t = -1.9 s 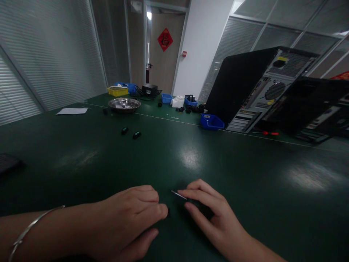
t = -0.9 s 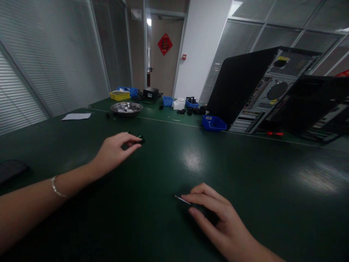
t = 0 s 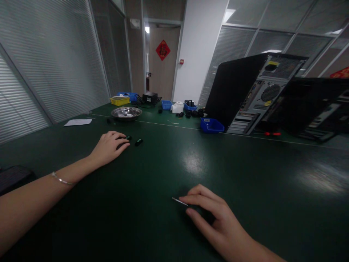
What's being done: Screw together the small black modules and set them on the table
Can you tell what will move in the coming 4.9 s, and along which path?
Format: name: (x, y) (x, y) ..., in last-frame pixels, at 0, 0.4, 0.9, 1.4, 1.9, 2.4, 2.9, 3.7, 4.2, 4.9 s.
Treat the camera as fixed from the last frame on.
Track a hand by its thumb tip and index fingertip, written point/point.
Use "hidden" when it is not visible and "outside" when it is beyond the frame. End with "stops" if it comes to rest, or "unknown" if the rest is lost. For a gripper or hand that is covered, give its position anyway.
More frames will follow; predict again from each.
green-handled screwdriver: (191, 207) (191, 207) (191, 203) (187, 211) (185, 214) (184, 215) (183, 216) (187, 208) (186, 211) (185, 215)
small black module: (129, 138) (128, 145) (168, 205) (162, 206) (166, 211) (166, 211) (165, 212) (162, 214) (163, 207) (164, 211)
left hand: (129, 146)/(131, 144) (137, 148)/(138, 147) (156, 216)/(163, 221) (156, 209)/(153, 215) (158, 215)/(165, 217) (160, 221)/(157, 218) (158, 221)/(150, 218) (154, 210)/(163, 214) (156, 213)/(167, 211) (158, 219)/(167, 214)
right hand: (190, 210)/(177, 203) (189, 209)/(177, 202) (190, 206)/(177, 197) (189, 213)/(173, 209) (187, 217)/(171, 213) (187, 218)/(171, 213) (185, 220)/(171, 214) (189, 212)/(177, 206) (188, 213)/(175, 210) (187, 219)/(174, 218)

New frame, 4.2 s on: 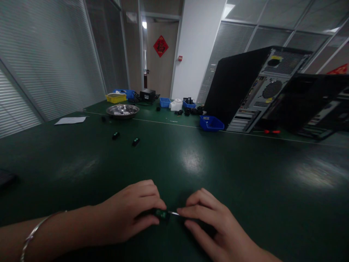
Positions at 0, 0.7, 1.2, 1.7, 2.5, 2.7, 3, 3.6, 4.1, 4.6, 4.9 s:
small black module: (162, 215) (163, 219) (163, 222) (163, 219) (163, 219) (165, 225) (164, 226) (165, 226) (166, 221) (167, 221) (163, 231)
left hand: (154, 219)/(166, 217) (156, 225)/(166, 220) (155, 227)/(167, 222) (153, 226)/(170, 215) (161, 227)/(169, 219) (160, 230)/(171, 225) (160, 227)/(174, 221) stops
right hand: (189, 220)/(174, 217) (188, 226)/(174, 225) (185, 226)/(173, 225) (190, 222)/(175, 216) outside outside outside outside outside outside outside

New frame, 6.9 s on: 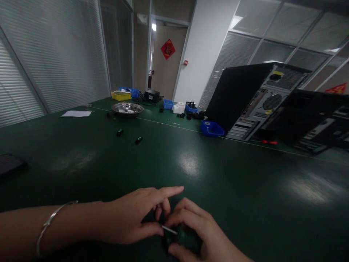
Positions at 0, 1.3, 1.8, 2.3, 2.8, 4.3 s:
green-handled screwdriver: (184, 237) (189, 234) (188, 236) (188, 237) (198, 218) (193, 200)
small black module: (161, 220) (129, 140) (131, 140) (133, 139) stops
small black module: (139, 140) (139, 140) (139, 140) (141, 139) (160, 166) (171, 192)
left hand: (158, 236)/(183, 192) (130, 144)/(128, 141) (131, 145)/(127, 147) (137, 149)/(142, 140) (147, 174)/(155, 174) (152, 202)/(163, 207)
right hand: (170, 253)/(164, 235) (177, 244)/(171, 240) (177, 248)/(170, 244) (177, 250)/(170, 247) (187, 219)/(180, 213) (195, 204)/(187, 200)

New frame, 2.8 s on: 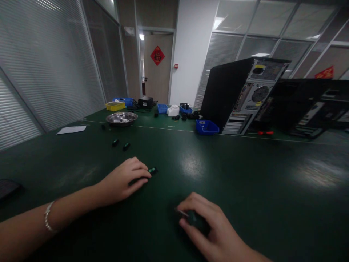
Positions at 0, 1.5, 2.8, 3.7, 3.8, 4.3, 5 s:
green-handled screwdriver: (194, 218) (189, 201) (190, 202) (190, 200) (190, 200) (190, 200) (185, 206)
small black module: (153, 171) (164, 199) (164, 200) (164, 200) (164, 201) (156, 198) (155, 203)
left hand: (143, 181)/(151, 179) (148, 209)/(159, 212) (147, 207)/(161, 213) (147, 209)/(161, 213) (146, 209)/(161, 213) (150, 206)/(158, 202) (150, 207)/(159, 197)
right hand: (182, 221)/(176, 217) (193, 205)/(184, 202) (193, 207)/(183, 203) (193, 205)/(185, 201) (192, 204)/(185, 201) (193, 204)/(184, 199) (188, 210)/(179, 207)

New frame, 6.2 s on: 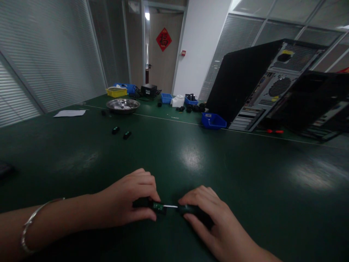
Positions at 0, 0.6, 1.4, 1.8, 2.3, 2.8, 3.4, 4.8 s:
green-handled screwdriver: (186, 209) (189, 205) (191, 204) (190, 208) (191, 210) (189, 210) (194, 201) (191, 208)
left hand: (155, 219)/(159, 208) (155, 220)/(159, 209) (147, 201)/(163, 206) (150, 205)/(159, 204) (150, 205)/(159, 204) (150, 208)/(159, 207) (151, 212)/(160, 208) (143, 210)/(154, 207)
right hand: (188, 214)/(179, 210) (191, 210)/(183, 205) (193, 209)/(185, 203) (193, 213)/(185, 210) (194, 216)/(186, 214) (192, 214)/(183, 212) (195, 208)/(188, 201) (194, 212)/(185, 208)

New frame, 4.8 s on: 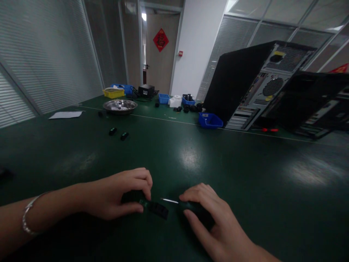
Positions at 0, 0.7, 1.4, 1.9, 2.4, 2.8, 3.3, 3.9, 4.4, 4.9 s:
green-handled screwdriver: (187, 206) (188, 202) (188, 202) (181, 231) (176, 224) (174, 220) (181, 215) (182, 219) (184, 205) (183, 211)
small black module: (159, 210) (159, 210) (159, 210) (159, 210) (163, 212) (164, 212) (167, 214) (166, 215) (167, 218) (168, 227)
tiny green circuit board: (143, 203) (151, 190) (153, 189) (155, 190) (157, 208) hidden hidden hidden hidden hidden
left hand: (140, 210)/(151, 206) (152, 192)/(157, 190) (153, 189)/(153, 188) (153, 196)/(158, 188) (155, 210)/(155, 212) (154, 216)/(158, 221) (151, 210)/(160, 219) (151, 230)/(164, 240) (158, 208)/(169, 216) (168, 226)/(175, 225)
right hand: (189, 210)/(180, 207) (189, 207)/(179, 196) (188, 207)/(179, 199) (183, 239)/(167, 229) (178, 236)/(165, 229) (177, 232)/(164, 224) (187, 224)/(168, 212) (185, 229)/(166, 217) (187, 213)/(172, 204) (183, 217)/(170, 215)

